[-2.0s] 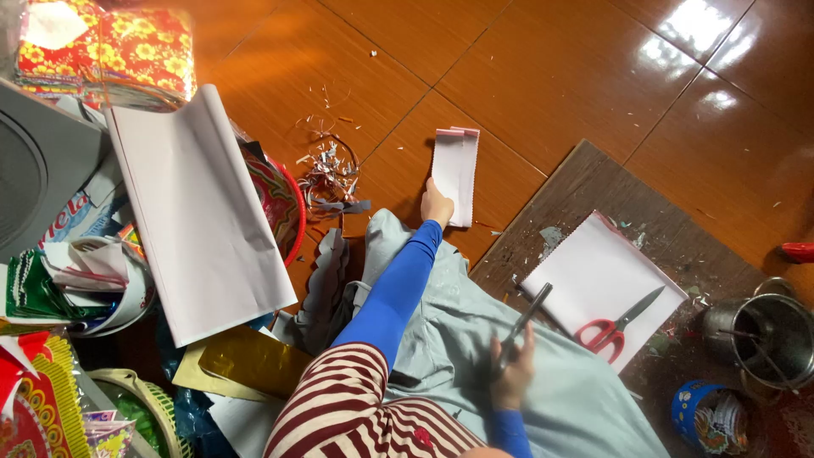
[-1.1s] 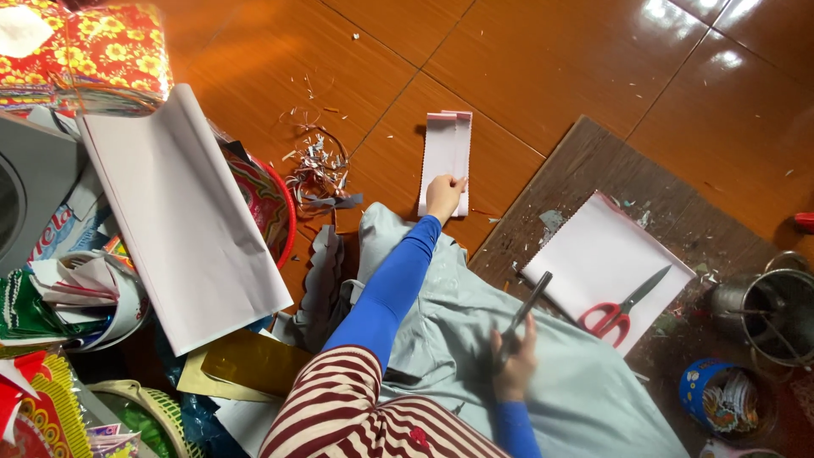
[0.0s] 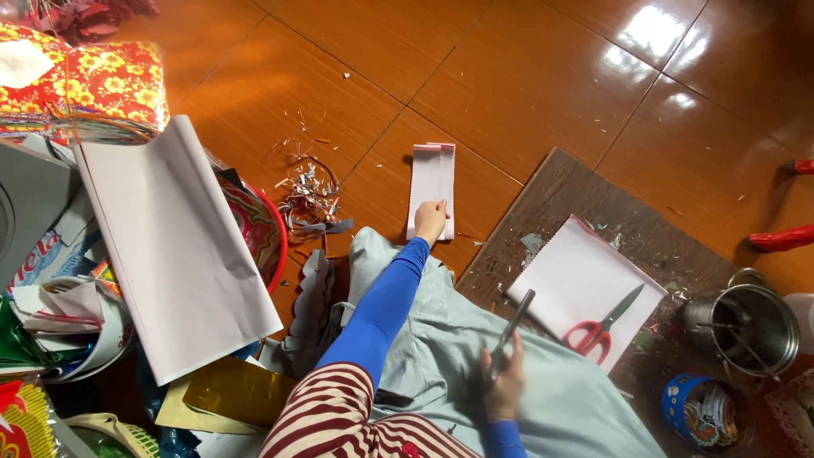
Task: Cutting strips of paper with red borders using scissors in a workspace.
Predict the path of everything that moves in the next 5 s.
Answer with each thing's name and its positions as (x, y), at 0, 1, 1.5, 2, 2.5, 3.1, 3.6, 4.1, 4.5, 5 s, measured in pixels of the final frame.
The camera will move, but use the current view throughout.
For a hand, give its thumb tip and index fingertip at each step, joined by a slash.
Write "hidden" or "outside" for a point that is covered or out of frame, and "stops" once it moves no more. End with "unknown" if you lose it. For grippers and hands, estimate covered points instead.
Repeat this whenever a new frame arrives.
left hand: (446, 199)/(447, 216) (460, 213)/(460, 217) (461, 216)/(460, 219) (459, 214)/(458, 217) (457, 212)/(457, 215) (461, 208)/(459, 208) (462, 207)/(462, 210) (462, 208)/(461, 210) (466, 220)/(461, 213) (464, 220)/(459, 214)

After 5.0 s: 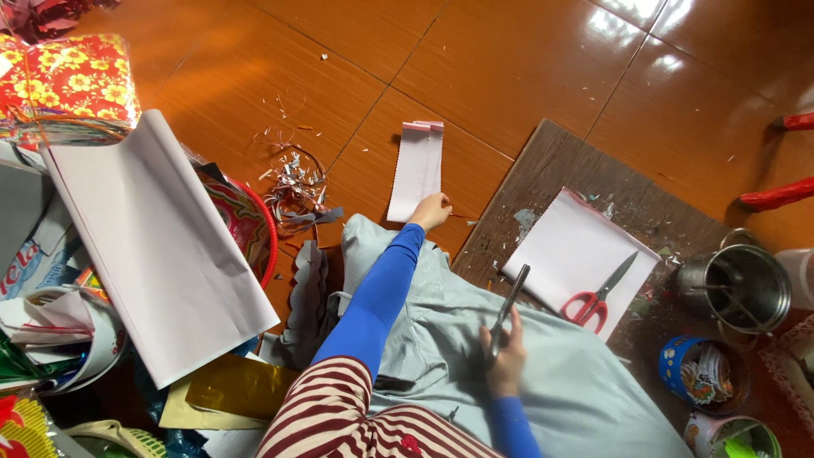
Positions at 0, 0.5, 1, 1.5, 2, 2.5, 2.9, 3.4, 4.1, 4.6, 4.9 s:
black-handled pinking shears: (505, 312) (505, 312) (507, 311) (505, 312) (503, 308) (500, 309) (501, 312) (497, 313) (483, 331) (477, 334) (475, 332)
folded white paper sheet with red border: (581, 262) (581, 262) (581, 262) (581, 262) (581, 262) (581, 262) (581, 262) (581, 262) (581, 262) (581, 262) (588, 282)
stack of red-edged paper strips: (417, 170) (413, 168) (409, 166) (409, 163) (382, 162) (394, 179) stops
left hand: (452, 206)/(447, 200) (446, 211)/(442, 198) (444, 204)/(439, 196) (449, 215)/(446, 196) (435, 204)/(427, 187) (444, 190)/(434, 197) (433, 191)/(431, 188) (440, 204)/(442, 191) (475, 265)/(475, 258) (481, 284)/(478, 287) (506, 294)/(503, 274)
right hand: (483, 329)/(515, 306) (485, 329)/(517, 306) (484, 329)/(516, 306) (486, 327)/(516, 305) (483, 325)/(514, 302) (478, 323)/(511, 302) (477, 325)/(512, 306) (471, 328)/(507, 307) (459, 342)/(500, 322) (452, 349)/(491, 328) (451, 348)/(489, 327)

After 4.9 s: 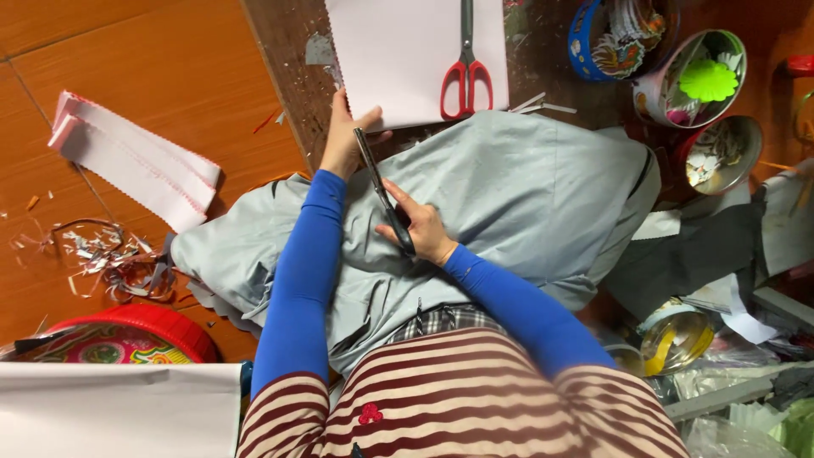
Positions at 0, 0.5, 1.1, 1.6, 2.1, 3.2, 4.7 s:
black-handled pinking shears: (383, 195) (403, 195) (390, 168) (381, 152) (389, 156) (365, 103) (314, 23)
folded white paper sheet with red border: (415, 45) (393, 57) (399, 49) (392, 48) (400, 58) (384, 58) (342, 40)
left hand: (377, 110)/(357, 85) (362, 111)/(337, 82) (366, 119)/(344, 89) (363, 119)/(344, 94) (360, 112)/(339, 82) (360, 112)/(322, 68) (329, 90)/(295, 39)
right hand: (379, 229)/(388, 177) (405, 193)/(401, 170) (380, 177)/(385, 146) (376, 155)/(376, 137) (378, 170)/(382, 138) (353, 117)/(356, 81) (295, 47)/outside

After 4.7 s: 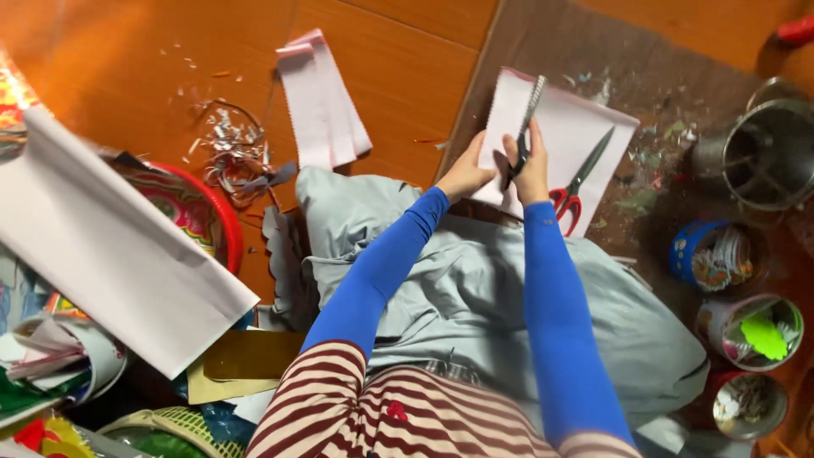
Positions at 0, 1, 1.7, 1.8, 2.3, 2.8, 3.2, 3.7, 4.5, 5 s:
black-handled pinking shears: (524, 131) (520, 264) (518, 257) (518, 257) (513, 263) (514, 262) (508, 257) (556, 239) (478, 300) (480, 285)
folded white paper sheet with red border: (556, 153) (551, 217) (551, 217) (551, 217) (551, 217) (553, 214) (549, 207) (523, 192) (521, 208) (528, 212)
zigzag-cut white paper strip: (504, 134) (289, 199) stops
left hand: (494, 173)/(493, 130) (480, 188)/(473, 162) (501, 192)/(486, 176) (503, 192)/(491, 179) (502, 198)/(487, 180) (510, 193)/(493, 178) (513, 187)/(502, 174) (476, 178)/(479, 160) (466, 221)/(455, 182) (464, 222)/(453, 184)
right hand: (502, 135)/(522, 111) (519, 266)/(520, 247) (515, 262)/(518, 242) (512, 261)/(515, 243) (506, 268)/(508, 247) (510, 266)/(512, 246) (511, 261)/(510, 241) (553, 244)/(546, 241) (474, 312)/(481, 282) (470, 295)/(481, 266)

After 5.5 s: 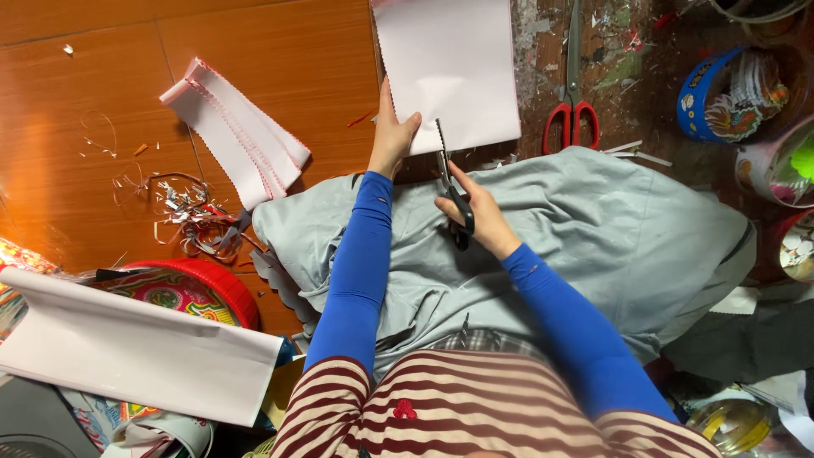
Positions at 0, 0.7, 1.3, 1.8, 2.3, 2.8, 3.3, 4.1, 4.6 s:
black-handled pinking shears: (450, 183) (443, 130) (449, 92) (451, 61) (443, 61) (476, 131) (505, 162) (504, 148) (462, 195)
folded white paper sheet with red border: (449, 70) (463, 69) (491, 64) (491, 54) (472, 51) (412, 149) (412, 149) (531, 74) (421, 36)
zigzag-cut white paper strip: hidden hidden hidden hidden (419, 71) (220, 90) (232, 112) stops
left hand: (420, 116)/(388, 73) (420, 122)/(397, 75) (428, 122)/(410, 68) (428, 126)/(406, 74) (423, 117)/(399, 68) (245, 118)/(185, 91) (238, 137)/(194, 121) (471, 121)/(453, 107) (411, 99)/(391, 79)
right hand: (437, 204)/(449, 160) (430, 143)/(441, 110) (427, 109)/(445, 69) (432, 77)/(449, 38) (421, 84)/(449, 37) (469, 152)/(476, 100) (490, 167)/(504, 133) (484, 154)/(514, 118) (453, 220)/(459, 174)

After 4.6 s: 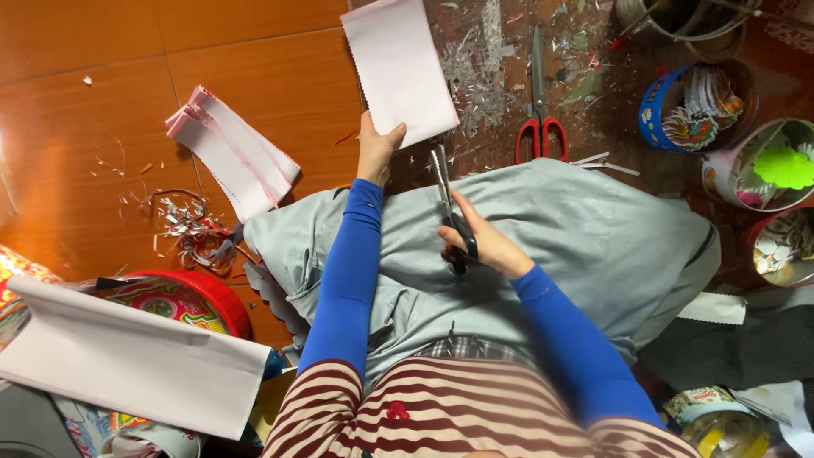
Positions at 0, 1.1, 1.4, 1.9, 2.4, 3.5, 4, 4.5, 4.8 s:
black-handled pinking shears: (449, 210) (434, 172) (429, 169) (433, 148) (440, 120) (443, 79) (475, 58) (602, 80) (586, 81)
folded white paper sheet with red border: (399, 70) (413, 84) (413, 84) (421, 93) (435, 95) (445, 97) (441, 102) stops
zigzag-cut white paper strip: hidden hidden hidden hidden hidden (419, 104) (356, 58) (188, 177) (177, 178)
left hand: (404, 124)/(385, 107) (418, 144)/(404, 119) (419, 144)/(403, 118) (417, 146)/(401, 111) (421, 148)/(411, 110) (429, 149)/(422, 109) (372, 111)/(357, 75) (223, 189)/(159, 177) (398, 234)/(385, 214)
right hand: (440, 234)/(447, 191) (421, 184)/(428, 155) (411, 186)/(428, 148) (418, 162)/(432, 130) (426, 135)/(439, 104) (422, 92)/(446, 59) (460, 82)/(469, 41) (574, 138)/(610, 81) (562, 134)/(597, 78)

